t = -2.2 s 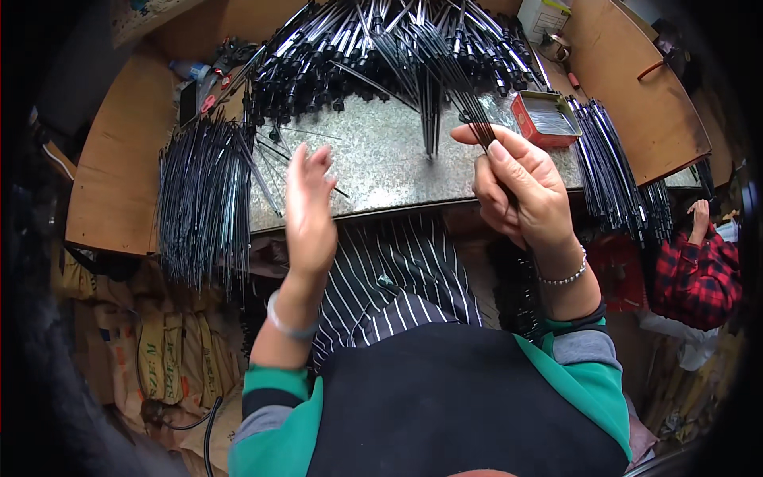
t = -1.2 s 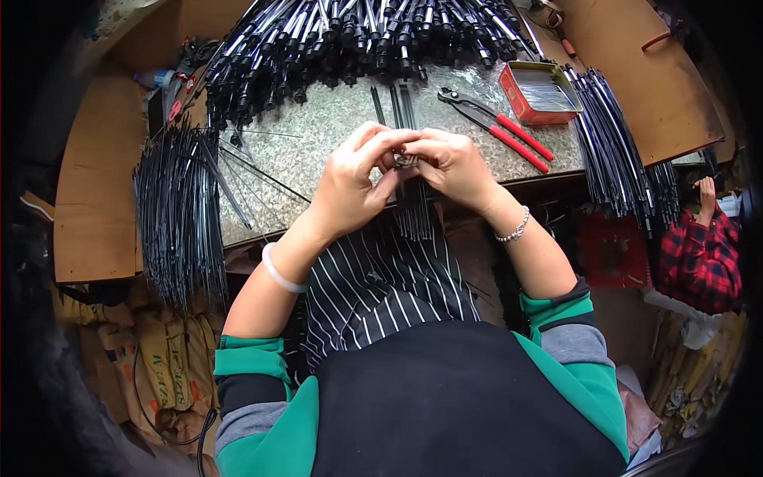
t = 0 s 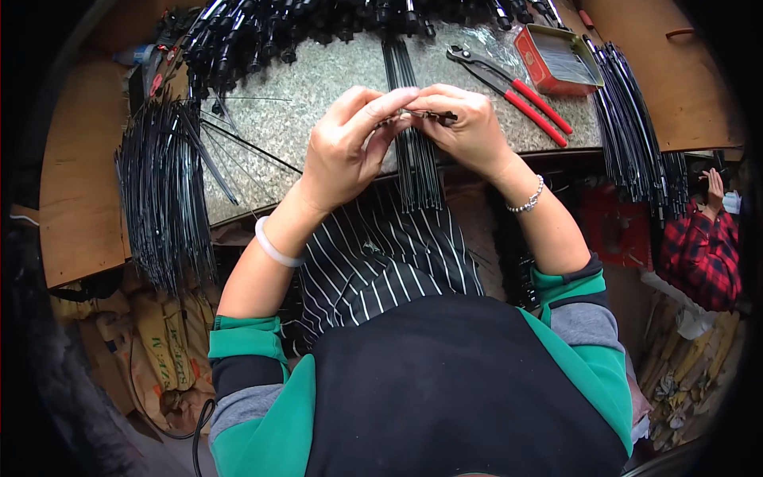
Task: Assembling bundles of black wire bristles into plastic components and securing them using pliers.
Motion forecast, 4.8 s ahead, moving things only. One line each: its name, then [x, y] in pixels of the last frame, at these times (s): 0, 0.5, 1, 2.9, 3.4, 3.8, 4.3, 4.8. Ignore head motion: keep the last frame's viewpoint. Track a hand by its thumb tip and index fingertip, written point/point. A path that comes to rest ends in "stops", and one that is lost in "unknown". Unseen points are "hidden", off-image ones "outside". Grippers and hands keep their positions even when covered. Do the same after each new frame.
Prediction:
bundle of black metal ribs: [412, 141] [414, 141] [417, 135] [400, 161] [413, 143] [409, 143] [405, 134] [527, 72]
left hand: [396, 121]/[406, 108] [399, 121]/[407, 110] [407, 123]/[409, 108] [406, 168]/[397, 116] [394, 125]/[404, 101] [412, 118]/[409, 109] [414, 116]/[414, 107] [432, 127]/[181, 4]
right hand: [416, 116]/[410, 105] [419, 121]/[411, 108] [422, 116]/[414, 102] [472, 141]/[460, 120] [420, 127]/[417, 108] [449, 134]/[448, 113] [410, 198]/[406, 180] [542, 109]/[486, 122]

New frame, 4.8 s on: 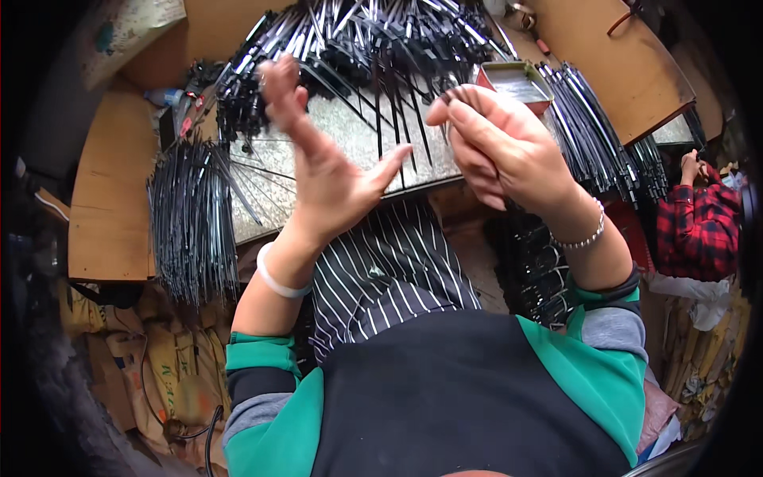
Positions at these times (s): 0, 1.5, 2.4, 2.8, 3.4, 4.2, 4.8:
bundle of black metal ribs: [444, 89] [404, 158] [398, 165] [397, 165] [400, 156] stops
left hand: [400, 140]/[260, 59] [398, 105]/[407, 108] [392, 156]/[397, 134] [412, 178]/[432, 165] [408, 170]/[442, 158] [422, 170]/[444, 159] [420, 168]/[443, 158]
right hand: [455, 107]/[428, 126] [432, 220]/[429, 214] [392, 157]/[383, 149] [405, 159]/[389, 150] [509, 84]/[511, 82] [444, 160]/[437, 148] [443, 160]/[433, 145]

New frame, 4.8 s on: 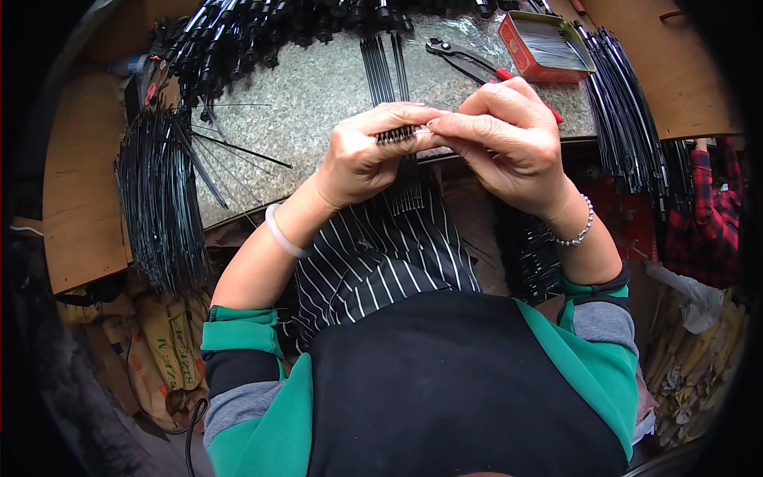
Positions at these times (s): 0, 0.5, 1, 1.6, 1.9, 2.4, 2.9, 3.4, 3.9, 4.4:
bundle of black metal ribs: [395, 135] [401, 139] [408, 133] [410, 158] [411, 159] [365, 240] [358, 231] [359, 234] stops
thin silver wire: [424, 129] [408, 146] [408, 184] [461, 222] [461, 225] [309, 354] [290, 341] stops
thin silver wire: hidden hidden hidden hidden hidden [436, 154] [428, 139] [417, 143] stops
left hand: [418, 141]/[452, 138] [418, 150]/[449, 144] [404, 165]/[420, 123] [392, 237]/[445, 158] [414, 202]/[449, 159] [382, 321]/[394, 264] [352, 312]/[370, 250] [345, 328]/[371, 257] [347, 330]/[373, 262] [352, 325]/[378, 262]
right hand: [451, 140]/[440, 122] [437, 154]/[424, 134] [426, 185]/[430, 169] [543, 37]/[545, 34] [557, 49]/[559, 48] [461, 158]/[457, 148] [457, 158]/[447, 144] [448, 160]/[437, 147] [445, 164]/[431, 148] [446, 162]/[427, 140]

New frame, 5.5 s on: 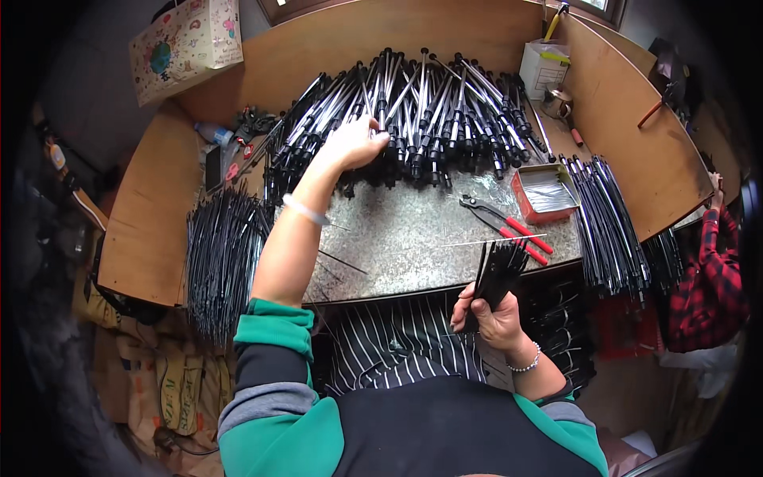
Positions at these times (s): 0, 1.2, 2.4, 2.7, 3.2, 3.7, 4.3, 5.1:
bundle of black metal ribs: [495, 277] [444, 292] [421, 275] [416, 273] [416, 273] [415, 274] [420, 270] [421, 267]
thin silver wire: [498, 241] [445, 248] [419, 235] [426, 232] [426, 233] [425, 234] [428, 229] [440, 226]
metal shaft with black plastic hub: hidden [378, 311] [397, 289] [402, 286] [402, 287] [403, 287] [406, 273] [415, 275]
left hand: [387, 140]/[369, 124] [350, 261]/[362, 207] [378, 246]/[387, 218] [371, 250]/[392, 223] [370, 252]/[398, 226] [372, 247]/[401, 226] [381, 251]/[386, 219] [403, 247]/[417, 222]
right hand: [473, 304]/[459, 296] [427, 314]/[414, 304] [410, 294]/[402, 279] [414, 283]/[403, 271] [413, 286]/[402, 273] [410, 286]/[402, 269] [416, 280]/[413, 257] [418, 276]/[414, 265]

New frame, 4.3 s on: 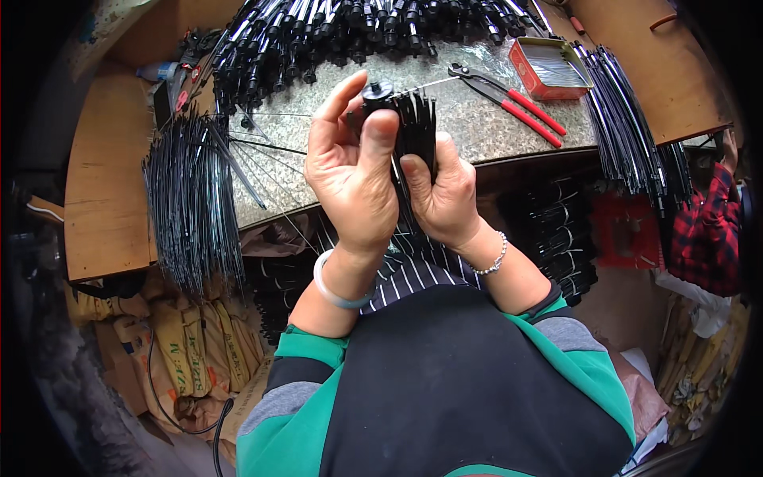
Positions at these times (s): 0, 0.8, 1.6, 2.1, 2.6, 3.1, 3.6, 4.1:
bundle of black metal ribs: [411, 143] [412, 138] [406, 160] [398, 168] [403, 175] [397, 167] [398, 172] [370, 166]
thin silver wire: [417, 88] [434, 83] [413, 99] [411, 108] [412, 118] [402, 110] [383, 117] [366, 123]
metal shaft with black plastic hub: [392, 149] [406, 150] [395, 160] [396, 165] [401, 172] [392, 165] [394, 170] [366, 164]
left hand: [351, 116]/[356, 77] [383, 106]/[401, 77] [370, 123]/[368, 88] [348, 129]/[383, 87] [347, 131]/[387, 102] [330, 123]/[373, 96] [338, 128]/[382, 107] [319, 158]/[386, 69]
right hand: [407, 159]/[400, 132] [409, 152]/[403, 141] [417, 157]/[416, 131] [415, 164]/[412, 151] [415, 157]/[414, 148] [413, 158]/[419, 156] [410, 160]/[413, 153] [397, 205]/[396, 174]

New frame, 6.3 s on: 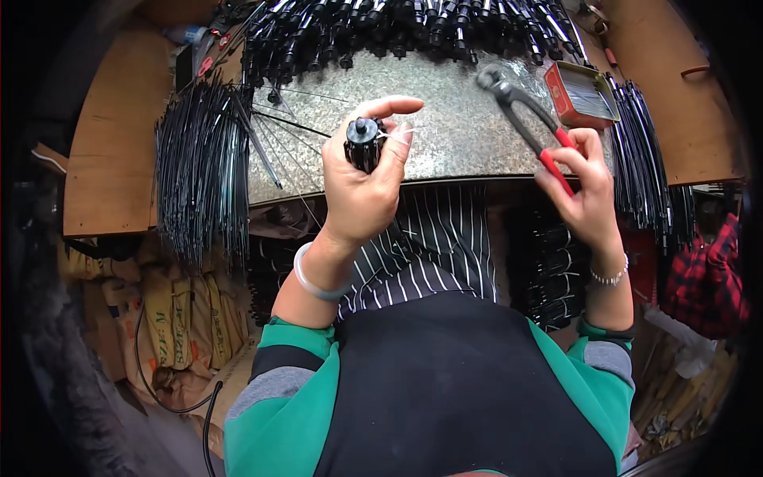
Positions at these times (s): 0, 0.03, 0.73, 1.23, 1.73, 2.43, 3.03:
bundle of black metal ribs: [365, 153] [366, 150] [367, 134] [379, 159] [384, 169] [386, 162] [414, 172]
thin silver wire: [395, 132] [394, 130] [388, 114] [404, 147] [405, 159] [406, 148] hidden
metal shaft with black plastic hub: [364, 138] [365, 136] [366, 123] [380, 146] [384, 155] [387, 149] [417, 161]
red-handled pliers: [533, 125] [524, 133] [481, 142] [478, 184] [480, 225] [478, 188] [505, 189]
left hand: [408, 132]/[416, 111] [408, 129]/[416, 108] [407, 116]/[415, 97] [432, 141]/[433, 113] [431, 151]/[443, 124] [443, 151]/[445, 116] [460, 164]/[465, 124]
right hand: [542, 172]/[550, 153] [541, 178]/[549, 155] [528, 183]/[551, 158] [505, 244]/[512, 192] [515, 302]/[497, 255] [519, 233]/[497, 172] [543, 217]/[550, 187]

